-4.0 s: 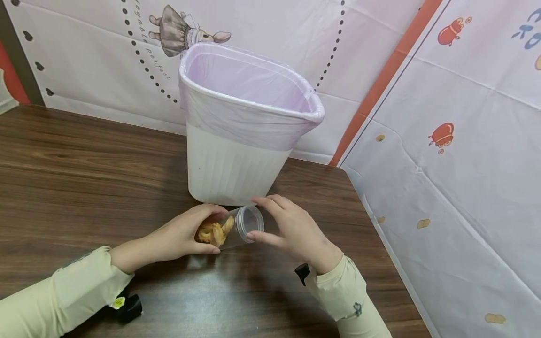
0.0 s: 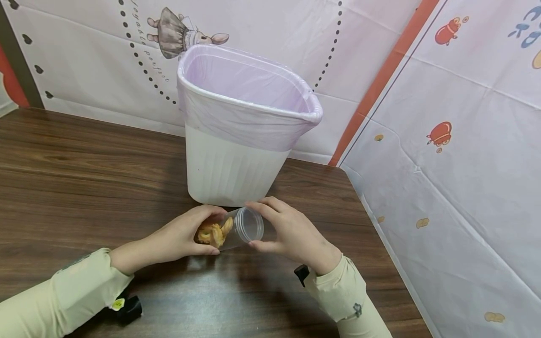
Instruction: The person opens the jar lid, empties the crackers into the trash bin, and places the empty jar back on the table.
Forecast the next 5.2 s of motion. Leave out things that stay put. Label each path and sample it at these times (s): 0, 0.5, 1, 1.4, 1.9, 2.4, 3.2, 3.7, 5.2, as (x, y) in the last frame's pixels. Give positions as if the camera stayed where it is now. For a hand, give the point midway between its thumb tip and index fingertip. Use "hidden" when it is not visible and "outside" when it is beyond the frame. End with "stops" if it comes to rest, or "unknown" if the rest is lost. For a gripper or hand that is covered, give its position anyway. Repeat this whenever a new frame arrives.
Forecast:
round clear plastic lid: (249, 224) (250, 224) (250, 224) (250, 223) (252, 221) (258, 220) (266, 217) (271, 213) (285, 208)
right hand: (243, 225) (244, 225) (245, 223) (246, 222) (247, 221) (253, 219) (261, 215) (265, 213) (278, 208)

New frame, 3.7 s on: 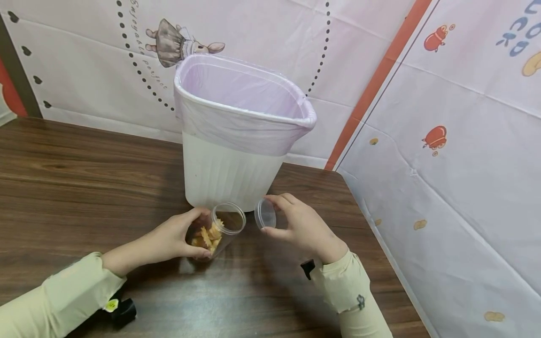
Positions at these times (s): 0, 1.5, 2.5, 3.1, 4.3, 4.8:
round clear plastic lid: (265, 215) (280, 210) (286, 212) (288, 213) (296, 216) (296, 217)
right hand: (260, 214) (273, 210) (280, 211) (282, 213) (290, 214) (291, 215)

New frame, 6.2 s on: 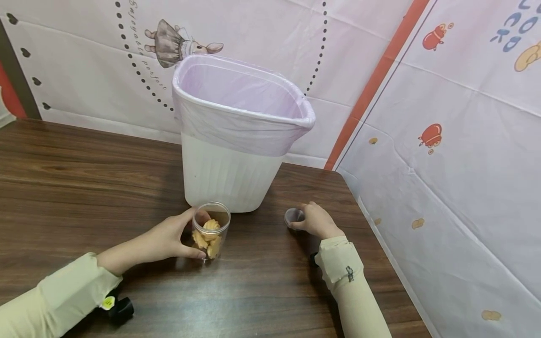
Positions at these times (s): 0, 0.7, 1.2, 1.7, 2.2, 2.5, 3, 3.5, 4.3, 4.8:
right hand: (290, 217) (289, 217) (288, 217) (291, 207) (291, 199) (292, 195) (294, 185) (295, 181) (293, 174) (294, 163)

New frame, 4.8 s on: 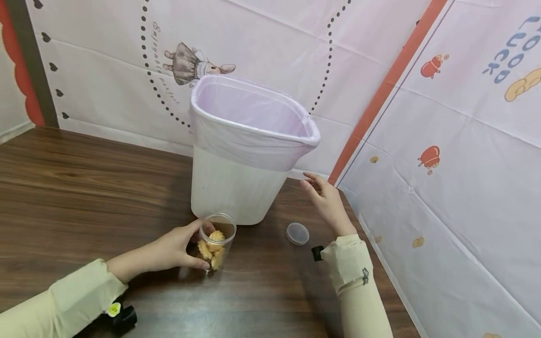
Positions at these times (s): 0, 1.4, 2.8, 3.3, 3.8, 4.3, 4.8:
right hand: (299, 177) (316, 146) (313, 119) (310, 113) (304, 114) stops

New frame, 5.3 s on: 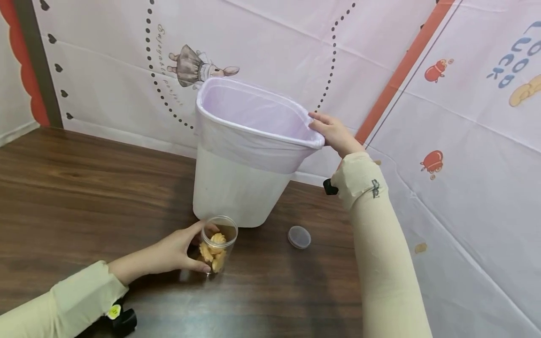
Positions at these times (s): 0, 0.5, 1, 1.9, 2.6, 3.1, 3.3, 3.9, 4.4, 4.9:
clear plastic jar of crackers: (217, 245) (218, 245) (219, 244) (217, 241) (210, 234) (204, 227) (199, 220) (187, 204) (182, 195) (178, 191)
left hand: (212, 250) (215, 245) (215, 246) (214, 240) (206, 232) (197, 230) (195, 220) (182, 203) (176, 195) (173, 190)

